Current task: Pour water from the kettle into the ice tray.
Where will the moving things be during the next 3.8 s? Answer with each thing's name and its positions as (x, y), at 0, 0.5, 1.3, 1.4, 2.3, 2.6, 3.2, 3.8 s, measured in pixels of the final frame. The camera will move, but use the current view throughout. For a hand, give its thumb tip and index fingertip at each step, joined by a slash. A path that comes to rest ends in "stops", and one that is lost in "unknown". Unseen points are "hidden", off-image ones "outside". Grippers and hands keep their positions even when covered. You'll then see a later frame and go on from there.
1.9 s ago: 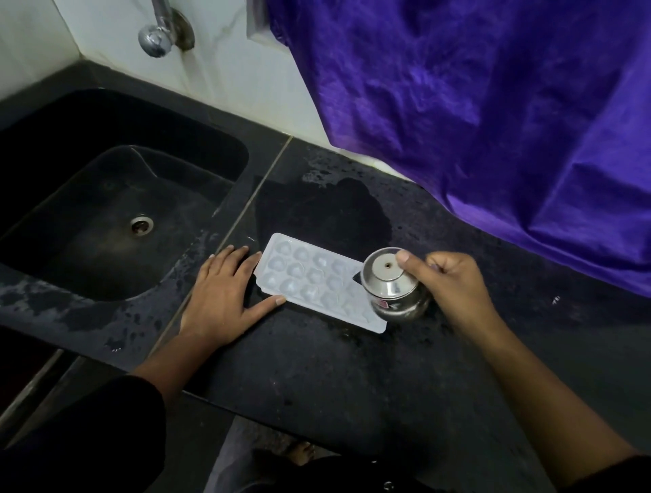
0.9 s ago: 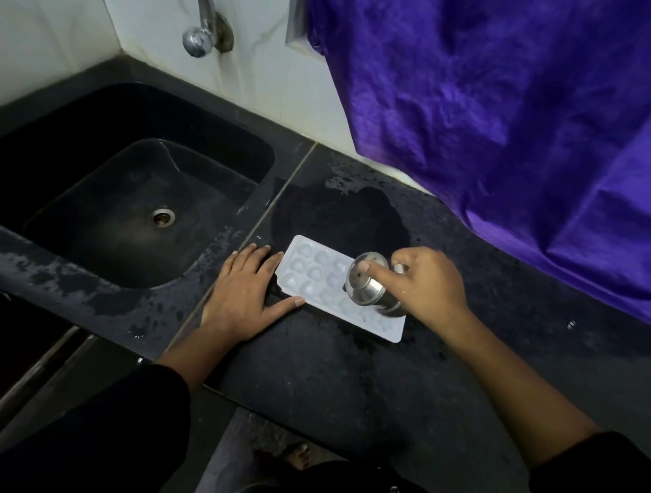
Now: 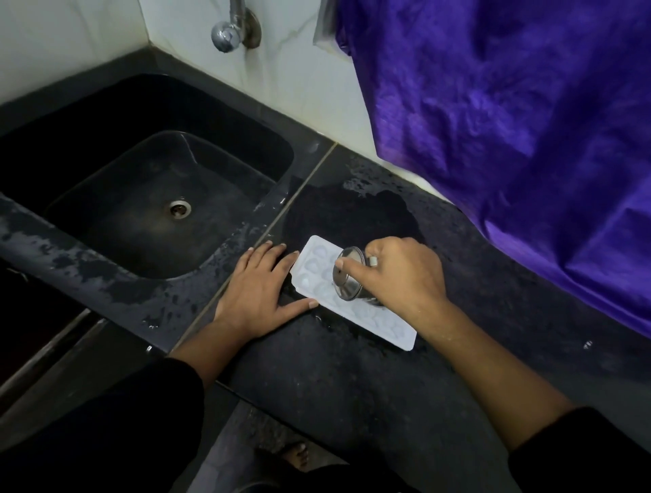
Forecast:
small steel kettle: (356, 274) (387, 277) (338, 263) (336, 262) (390, 215) (390, 204) stops
right hand: (341, 255)/(382, 276) (390, 249)/(431, 277) (315, 243)/(358, 260) (311, 242)/(354, 259) (424, 200)/(423, 226) (405, 206)/(395, 220) (428, 230)/(428, 232) (417, 320)/(418, 309)

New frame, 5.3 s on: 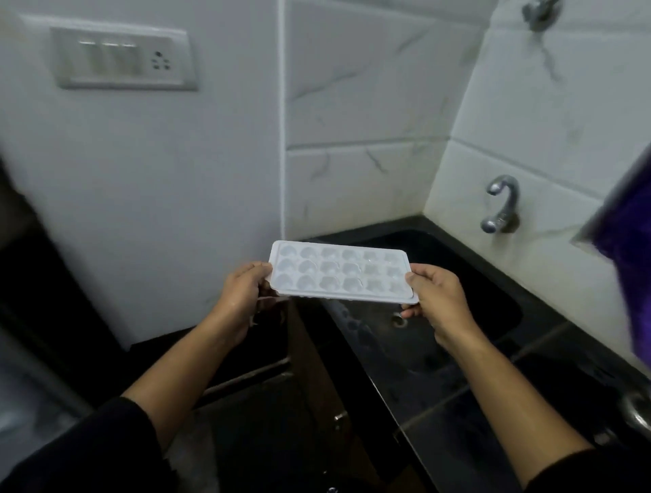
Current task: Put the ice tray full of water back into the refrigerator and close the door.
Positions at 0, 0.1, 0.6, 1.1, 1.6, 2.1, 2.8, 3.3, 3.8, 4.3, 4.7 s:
white plastic ice tray: (343, 271) (313, 267) (163, 320) outside hidden hidden hidden hidden hidden hidden hidden
left hand: (264, 270)/(270, 275) (235, 275)/(242, 280) (36, 411)/(50, 407) unknown
right hand: (406, 275)/(396, 269) (377, 265)/(367, 259) (230, 276)/(218, 273) outside unknown

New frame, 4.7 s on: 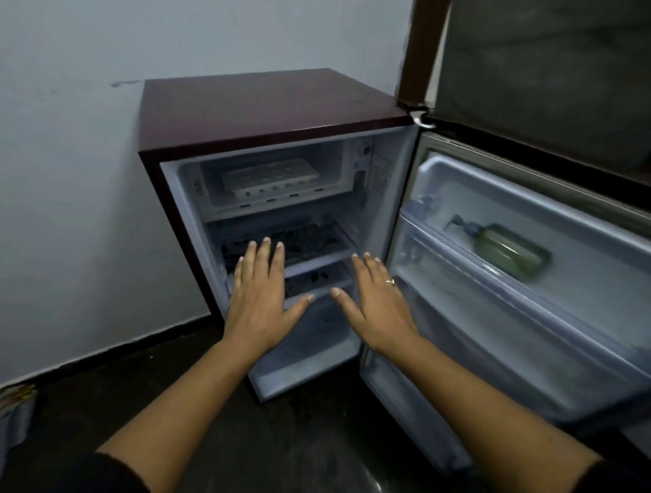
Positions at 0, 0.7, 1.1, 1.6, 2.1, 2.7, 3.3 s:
maroon refrigerator door: (503, 320) (503, 320) (503, 320) (509, 378) (417, 365) (346, 291) (333, 259)
left hand: (313, 290)/(276, 244) outside/(620, 298) outside outside outside/(585, 324) (211, 210)/(199, 201) (145, 146)/(138, 127)
right hand: (334, 288)/(355, 253) outside outside outside (647, 408)/(607, 388) (263, 316)/(282, 340) (182, 230)/(207, 259)

